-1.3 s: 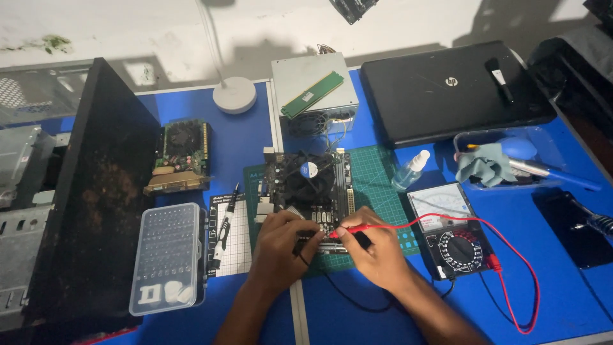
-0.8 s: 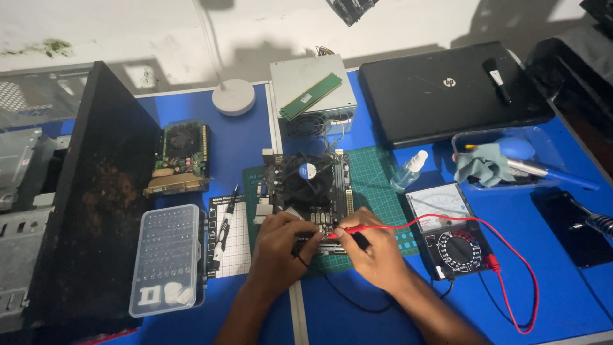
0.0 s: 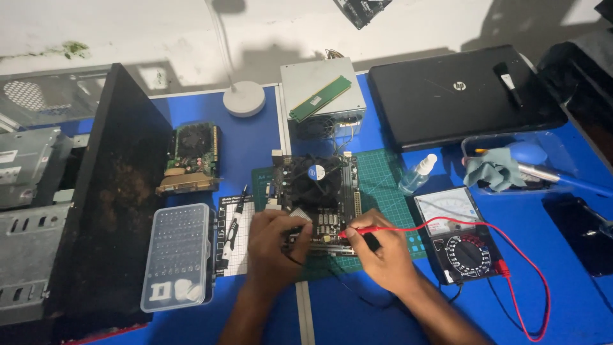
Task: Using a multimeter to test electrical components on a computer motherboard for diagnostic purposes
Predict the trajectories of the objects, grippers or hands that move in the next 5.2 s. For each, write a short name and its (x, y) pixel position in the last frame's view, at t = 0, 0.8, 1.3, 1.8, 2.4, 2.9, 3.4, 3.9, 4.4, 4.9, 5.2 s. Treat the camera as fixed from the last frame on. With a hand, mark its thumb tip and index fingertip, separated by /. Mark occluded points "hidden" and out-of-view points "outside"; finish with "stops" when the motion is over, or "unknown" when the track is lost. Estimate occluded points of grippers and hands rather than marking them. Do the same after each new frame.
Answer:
red multimeter probe: (356, 232) (359, 231) (359, 231) (355, 235) (341, 244) (329, 241) (349, 226) (344, 226) (347, 223) (354, 223) (355, 224)
black multimeter probe: (289, 237) (279, 233) (285, 236) (285, 232) (283, 233) (282, 232) (283, 232) (296, 230) (299, 228) (294, 229) (295, 231)
left hand: (310, 228)/(303, 223) (296, 225)/(293, 224) (304, 227)/(298, 225) (301, 225)/(296, 218) (301, 224)/(297, 220) (299, 224)/(295, 219) (302, 225)/(296, 217) (310, 224)/(310, 212) stops
right hand: (350, 230)/(351, 240) (351, 230)/(353, 238) (350, 229)/(349, 233) (343, 236)/(340, 233) (330, 242)/(323, 232) (321, 240)/(315, 231) (340, 225)/(337, 215) (336, 225)/(330, 211) (337, 223)/(332, 209) (342, 220)/(337, 213) (345, 223)/(341, 212)

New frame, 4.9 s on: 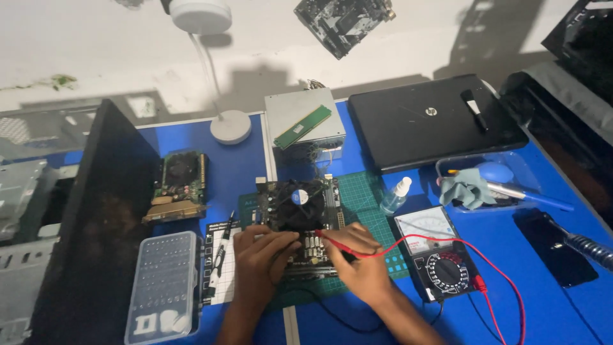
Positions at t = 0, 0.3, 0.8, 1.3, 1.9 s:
red multimeter probe: (336, 243) (337, 244) (341, 239) (352, 232) (344, 237)
black multimeter probe: (280, 252) (280, 254) (280, 253) (271, 252) (253, 251)
left hand: (297, 245)/(296, 235) (297, 246)/(296, 237) (297, 246)/(294, 236) (291, 244)/(287, 237) (269, 243)/(271, 245)
right hand: (325, 241)/(320, 235) (328, 244)/(323, 234) (333, 237)/(326, 233) (351, 226)/(345, 233) (338, 237)/(331, 230)

